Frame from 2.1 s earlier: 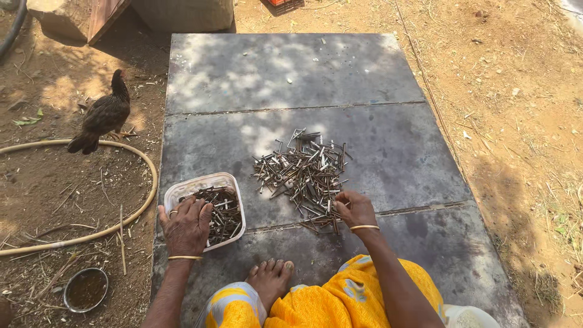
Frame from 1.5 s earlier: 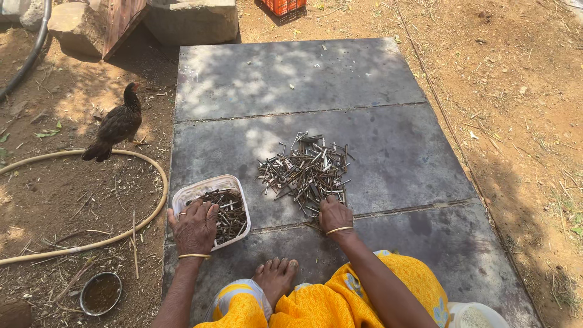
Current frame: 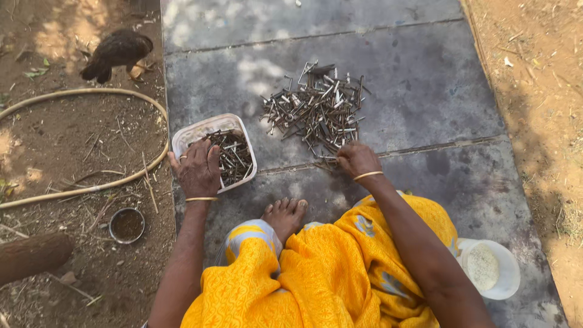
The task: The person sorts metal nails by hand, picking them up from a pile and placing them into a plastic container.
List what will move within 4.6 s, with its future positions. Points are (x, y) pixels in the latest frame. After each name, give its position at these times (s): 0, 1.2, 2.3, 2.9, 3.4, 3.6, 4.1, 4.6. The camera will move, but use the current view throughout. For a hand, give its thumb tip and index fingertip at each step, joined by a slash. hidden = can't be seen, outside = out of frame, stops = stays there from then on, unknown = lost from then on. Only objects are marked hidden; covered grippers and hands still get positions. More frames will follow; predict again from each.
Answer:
right hand: (340, 160)/(340, 157) (291, 126)/(292, 121) (330, 145)/(336, 143) (343, 143)/(345, 136) (342, 164)/(338, 162) (342, 157)/(341, 149) (329, 158)/(333, 155) (324, 135)/(324, 131)

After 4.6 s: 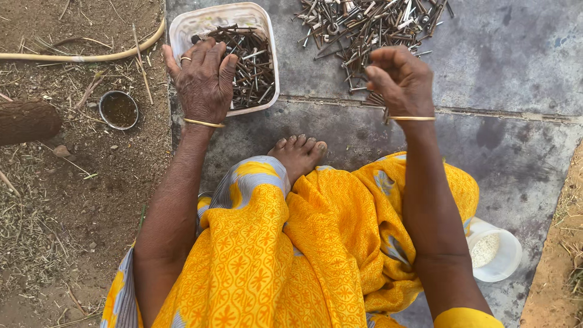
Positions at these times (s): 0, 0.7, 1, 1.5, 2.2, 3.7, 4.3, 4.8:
right hand: (370, 67)/(372, 61) (393, 89)/(392, 80) (389, 92)/(388, 84) (390, 87)/(393, 79) (384, 88)/(390, 80) (352, 96)/(351, 88) (355, 64)/(358, 54) (424, 94)/(428, 88)

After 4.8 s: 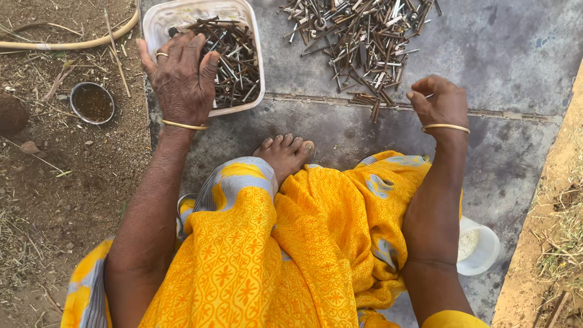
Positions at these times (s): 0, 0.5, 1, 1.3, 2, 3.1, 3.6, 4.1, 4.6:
right hand: (410, 94)/(414, 88) (391, 107)/(396, 101) (384, 105)/(389, 96) (391, 99)/(391, 92) (414, 77)/(419, 71) (394, 93)/(398, 88) (391, 80)/(397, 74) (383, 109)/(385, 103) (379, 105)/(379, 99)

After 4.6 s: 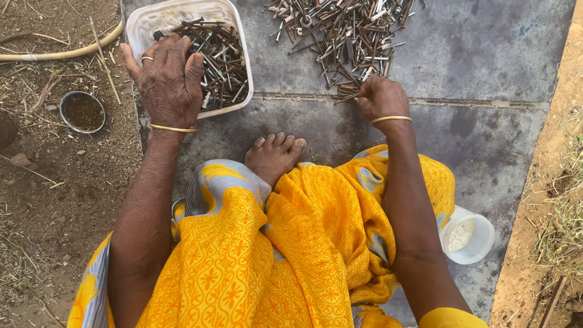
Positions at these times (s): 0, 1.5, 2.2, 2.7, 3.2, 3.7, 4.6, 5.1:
thin rusty nail: (346, 98) (316, 84) hidden hidden hidden hidden hidden hidden
left hand: (196, 56)/(187, 41) (194, 55)/(186, 41) (196, 54)/(187, 41) (197, 54)/(187, 40) (201, 53)/(189, 40) (208, 54)/(195, 38) (212, 55)/(202, 42) (215, 57)/(204, 43)
right hand: (364, 100)/(364, 94) (328, 77)/(333, 81) (338, 87)/(347, 82) (326, 74)/(327, 65) (336, 81)/(342, 78) (348, 78)/(355, 75) (221, 200)/(221, 194) (216, 147)/(211, 136)

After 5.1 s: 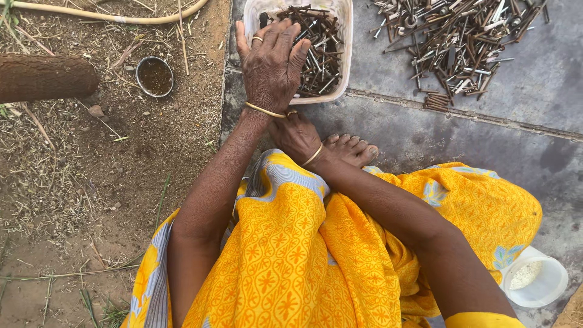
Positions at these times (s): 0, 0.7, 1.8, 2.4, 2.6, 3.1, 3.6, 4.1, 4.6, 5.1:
white plastic container of nails: (300, 46) (300, 46) (300, 46) (300, 46) (300, 46) (311, 38) (336, 45) stops
left hand: (306, 43)/(295, 26) (307, 39)/(297, 25) (304, 38)/(292, 27) (297, 36)/(289, 19) (299, 35)/(290, 19) (317, 42)/(303, 19) (341, 47)/(326, 17) (343, 43)/(327, 15) (343, 41)/(326, 15) (344, 39)/(328, 16)
right hand: (278, 132)/(275, 120) (404, 76)/(406, 66) (481, 102)/(482, 101) (366, 71)/(378, 73) (445, 70)/(451, 74) (430, 85)/(437, 82) (419, 70)/(424, 66) (420, 78)/(425, 76) (419, 74)/(423, 68) (429, 94)/(435, 89)

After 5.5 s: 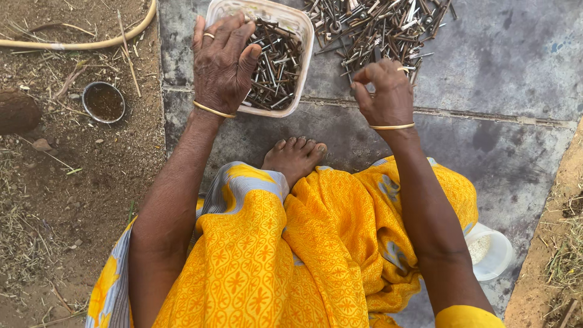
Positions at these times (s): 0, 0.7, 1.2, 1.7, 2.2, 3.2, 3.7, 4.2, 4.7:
left hand: (260, 48)/(252, 24) (255, 52)/(250, 12) (259, 51)/(249, 15) (232, 43)/(236, 3) (245, 44)/(242, 10) (249, 48)/(245, 16) (251, 47)/(246, 18) (251, 47)/(248, 21) (237, 42)/(244, 14)
right hand: (352, 85)/(357, 80) (389, 101)/(391, 91) (380, 103)/(385, 96) (343, 75)/(349, 57) (398, 104)/(400, 97) (391, 103)/(394, 97) (407, 99)/(408, 93) (392, 101)/(396, 95) (389, 86)/(390, 86)

